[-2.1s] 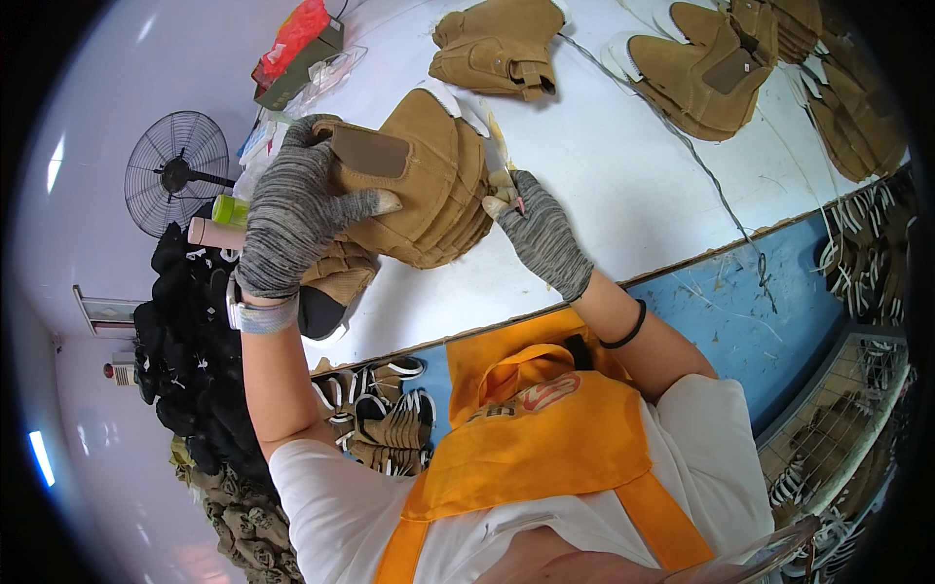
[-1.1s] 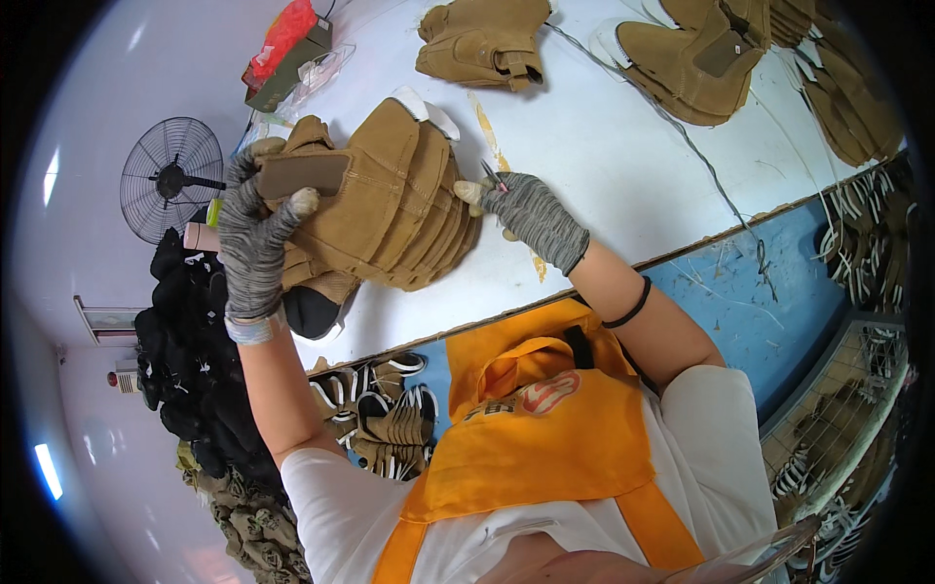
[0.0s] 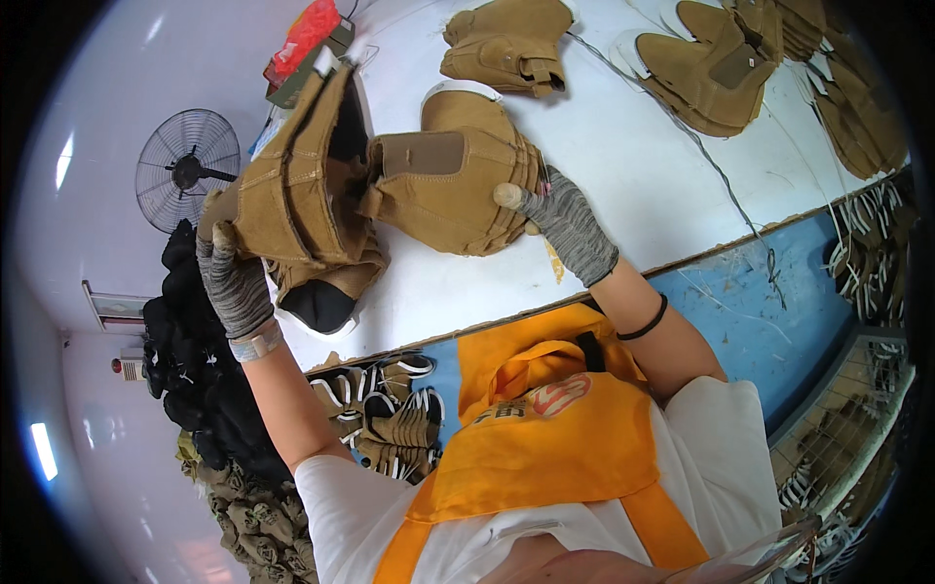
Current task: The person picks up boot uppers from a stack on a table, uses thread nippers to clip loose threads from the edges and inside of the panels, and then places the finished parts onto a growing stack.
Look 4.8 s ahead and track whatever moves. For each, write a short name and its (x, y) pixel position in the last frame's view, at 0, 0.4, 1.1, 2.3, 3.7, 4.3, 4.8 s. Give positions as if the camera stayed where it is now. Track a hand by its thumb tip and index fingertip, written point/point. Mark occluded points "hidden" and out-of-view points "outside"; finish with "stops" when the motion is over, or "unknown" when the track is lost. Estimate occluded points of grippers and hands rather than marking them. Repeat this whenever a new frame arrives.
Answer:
thread nippers: (545, 181) (543, 183) (502, 213) (491, 253) (472, 228) (466, 211) (474, 195)
stack of tan boot uppers: (402, 178) (405, 165) (406, 205) (374, 230) (382, 219) stops
left hand: (219, 223)/(225, 190) (287, 168)/(279, 139) (350, 169)/(337, 152) (243, 286)/(258, 251) (265, 254)/(265, 231) unknown
right hand: (499, 196)/(506, 170) (497, 198)/(501, 170) (463, 222)/(493, 241) (444, 275)/(460, 237) (473, 241)/(483, 224) (478, 234)/(474, 215) (476, 214)/(473, 202)

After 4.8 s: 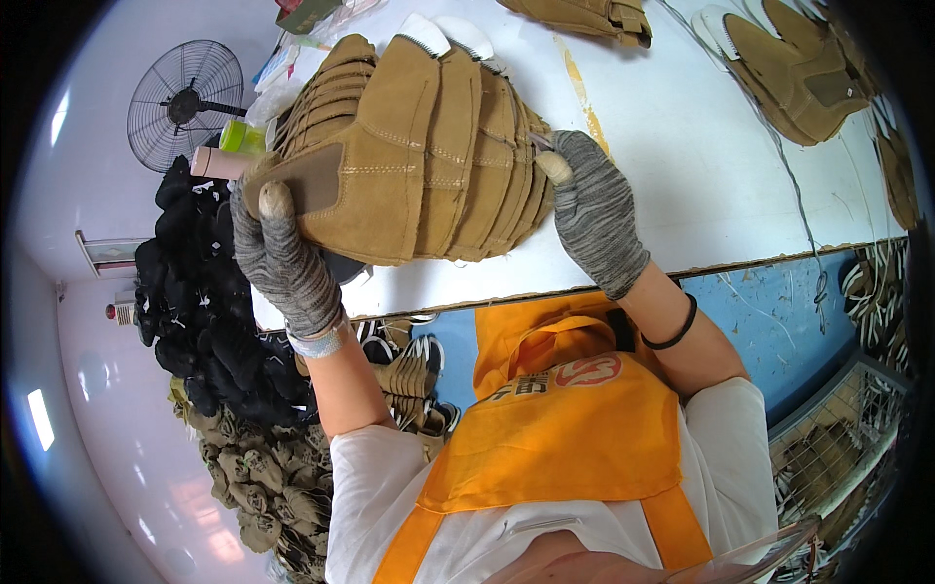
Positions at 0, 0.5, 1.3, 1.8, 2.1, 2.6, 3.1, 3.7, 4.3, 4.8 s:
thread nippers: (542, 143) (528, 149) (538, 136) (545, 137) (547, 135) (594, 121) (591, 139) (596, 162) (561, 163) (645, 23)
stack of tan boot uppers: (416, 158) (413, 161) (421, 151) (425, 151) (429, 152) (433, 150) (434, 148) (438, 147) (446, 148) (450, 153)
tan boot upper: (580, 15) (580, 15) (580, 15) (580, 15) (580, 15) (580, 15) (580, 15) (580, 15) (580, 15) outside
left hand: (269, 188)/(270, 161) (270, 189)/(274, 161) (300, 166)/(285, 141) (305, 156)/(290, 135) (303, 155)/(292, 136) (316, 149)/(297, 131) (315, 147)/(295, 128) (322, 147)/(299, 128) (388, 81)/(374, 72) (417, 81)/(397, 86)
right hand: (543, 167)/(538, 152) (544, 173)/(538, 159) (547, 163)/(539, 151) (548, 160)/(550, 152) (552, 157)/(557, 146) (599, 138)/(582, 140) (578, 168)/(573, 168) (574, 165)/(578, 154) (536, 183)/(540, 183) (647, 24)/(644, 5)

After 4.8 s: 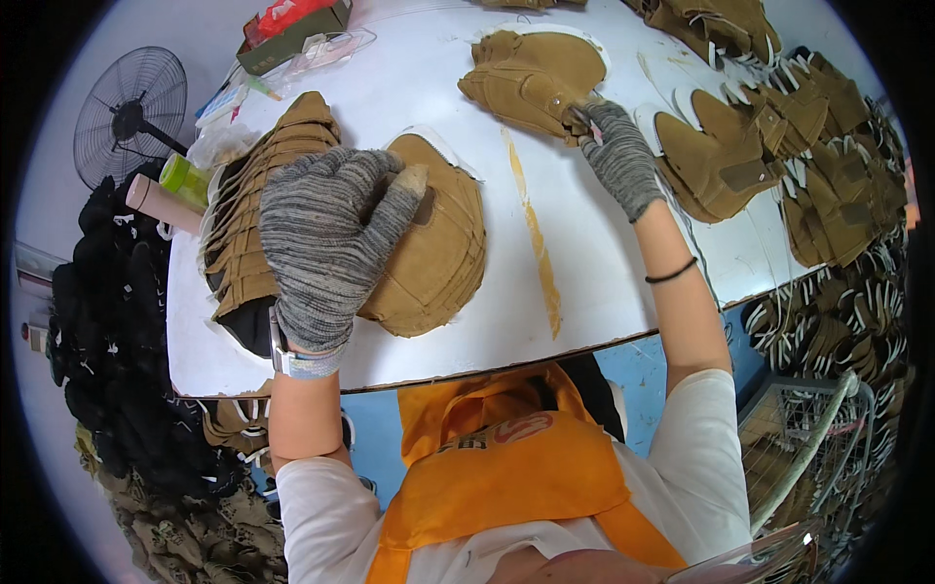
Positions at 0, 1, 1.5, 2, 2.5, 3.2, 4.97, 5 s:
thread nippers: (587, 126) (749, 250) (769, 273) (759, 339) (721, 371) hidden (734, 312) (751, 308)
stack of tan boot uppers: (416, 241) (398, 234) stops
tan boot upper: (533, 88) (663, 251) (660, 302) (618, 268) (600, 222) (647, 239) (619, 220) (602, 212)
left hand: (421, 176)/(395, 174) (601, 225)/(643, 211) (624, 308)/(623, 257) (580, 277)/(595, 235) (568, 275)/(568, 211) (581, 307)/(591, 249) (605, 324)/(592, 275) (606, 324)/(592, 274)
right hand: (590, 127)/(590, 108) (729, 239)/(730, 207) (746, 269)/(727, 266) (721, 315)/(740, 284) (674, 359)/(700, 327) (742, 302)/(742, 279) (713, 314)/(727, 285) (719, 306)/(735, 278)

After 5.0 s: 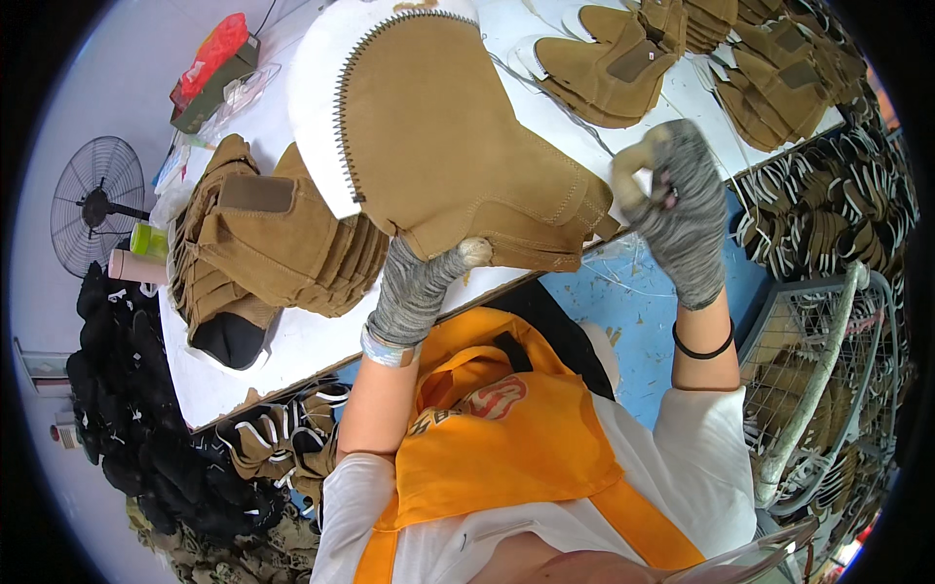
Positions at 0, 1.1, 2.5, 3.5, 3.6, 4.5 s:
thread nippers: (652, 187) hidden (511, 244) (517, 232) (536, 206) (555, 251)
tan boot upper: (446, 146) (473, 178) (478, 200) (482, 203) (483, 202) (478, 173)
left hand: (475, 251)/(465, 208) (532, 269)/(525, 208) (503, 265)/(494, 237) (508, 266)/(496, 240) (507, 266)/(498, 239) (482, 263)/(480, 221)
right hand: (609, 197)/(616, 159) (536, 232)/(540, 223) (541, 248)/(526, 224) (543, 238)/(533, 215) (549, 226)/(546, 205) (509, 284)/(541, 186)

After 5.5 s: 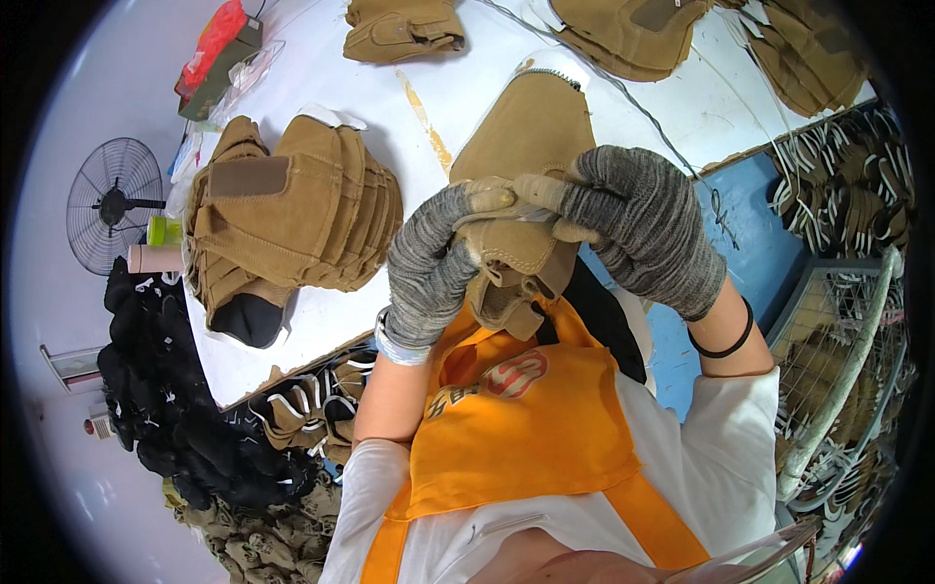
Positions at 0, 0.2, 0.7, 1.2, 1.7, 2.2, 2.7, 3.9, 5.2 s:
thread nippers: (532, 215) (528, 210) (518, 217) (524, 217) (552, 190) (644, 167) (649, 151) (659, 138) hidden
tan boot upper: (523, 182) (525, 180) (528, 180) (528, 183) (535, 188) (521, 207) (540, 172) (550, 149) (245, 192)
left hand: (489, 246)/(490, 197) (492, 247)/(491, 196) (483, 251)/(484, 202) (496, 248)/(484, 196) (504, 248)/(491, 190) (426, 218)/(453, 179) (385, 227)/(428, 150) (517, 315)/(506, 247) (219, 229)/(237, 226)
right hand: (567, 229)/(538, 181) (570, 220)/(540, 185) (570, 223)/(548, 197) (576, 224)/(549, 201) (588, 211)/(569, 179) (638, 179)/(598, 165) (610, 148)/(593, 158) (645, 145)/(594, 124) (323, 110)/(321, 111)

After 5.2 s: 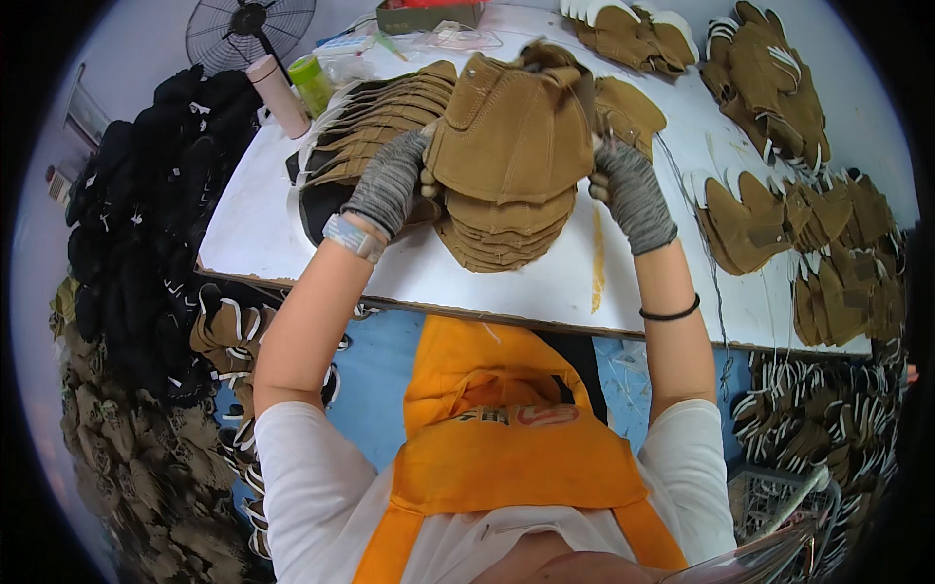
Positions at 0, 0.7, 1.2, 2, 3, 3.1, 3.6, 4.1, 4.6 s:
thread nippers: hidden (643, 106) (588, 163) (631, 151) hidden hidden (758, 315) (764, 287) (776, 301)
tan boot upper: (511, 131) (514, 136) (540, 176) (532, 161) (570, 168) stops
tan boot upper: (628, 114) (628, 114) (628, 114) (615, 112) (733, 236) (745, 220) (689, 232) (668, 255) (654, 223)
tan boot upper: hidden hidden hidden hidden (646, 196) (639, 182) (664, 179) (697, 175) (697, 175)
left hand: (434, 126)/(448, 140) (437, 88)/(431, 69) (536, 169)/(525, 112) (518, 148)/(482, 96) (618, 197)/(622, 205) (618, 190)/(617, 197) (684, 225)/(682, 214) (637, 221)/(653, 217) (653, 266)/(629, 213)
right hand: (589, 142)/(585, 141) (597, 97)/(601, 103) (561, 144)/(550, 123) (634, 160)/(637, 152) (777, 262)/(778, 249) (795, 273)/(796, 259) (746, 278)/(755, 259) (753, 267)/(740, 261) (762, 282)/(746, 272)

